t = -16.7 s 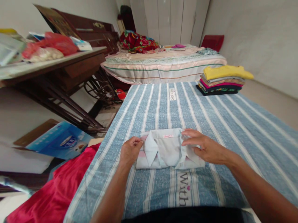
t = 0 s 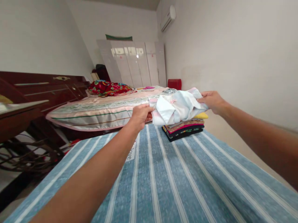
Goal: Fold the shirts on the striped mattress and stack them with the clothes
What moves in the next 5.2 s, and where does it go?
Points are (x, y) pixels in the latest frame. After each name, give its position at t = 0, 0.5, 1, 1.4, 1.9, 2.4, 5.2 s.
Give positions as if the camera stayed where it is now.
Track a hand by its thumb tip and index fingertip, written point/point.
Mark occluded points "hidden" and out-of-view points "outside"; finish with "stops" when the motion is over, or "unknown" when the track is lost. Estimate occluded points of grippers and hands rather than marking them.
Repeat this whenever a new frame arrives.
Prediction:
light blue collared shirt: (177, 106) (181, 108) (183, 109) (178, 109) (177, 110) (184, 113) (184, 113)

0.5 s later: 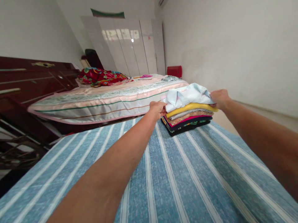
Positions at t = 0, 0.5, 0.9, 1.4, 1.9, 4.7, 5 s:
light blue collared shirt: (186, 93) (188, 96) (180, 96) (180, 98) (189, 102) stops

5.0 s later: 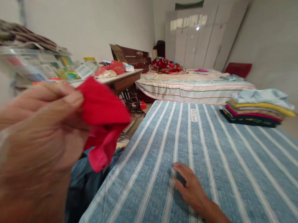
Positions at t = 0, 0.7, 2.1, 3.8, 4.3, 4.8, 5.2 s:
red T-shirt: (103, 121) (194, 158) (195, 157) (192, 159) (181, 124) (178, 138) (177, 137)
left hand: (84, 105)/(81, 103) (181, 160)/(184, 145) (207, 140)/(210, 141) (151, 129)/(149, 129) (149, 83)/(147, 83) (157, 123)/(156, 121) (147, 132)/(145, 130)
right hand: (176, 178)/(174, 167) (224, 172)/(217, 164) (213, 165)/(208, 161) (252, 158)/(248, 157) (262, 93)/(257, 94) (210, 131)/(208, 126) (182, 173)/(180, 154)

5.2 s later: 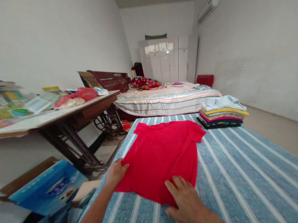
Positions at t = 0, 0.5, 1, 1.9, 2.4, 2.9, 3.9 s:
red T-shirt: (161, 160) (160, 155) (160, 166) (175, 180) (176, 169) (176, 160) (177, 154)
left hand: (126, 163)/(125, 161) (121, 168)/(120, 169) (124, 186)/(122, 185) (112, 216)/(108, 218) unknown
right hand: (168, 211)/(165, 183) (196, 170)/(198, 182) (197, 199)/(190, 175) unknown

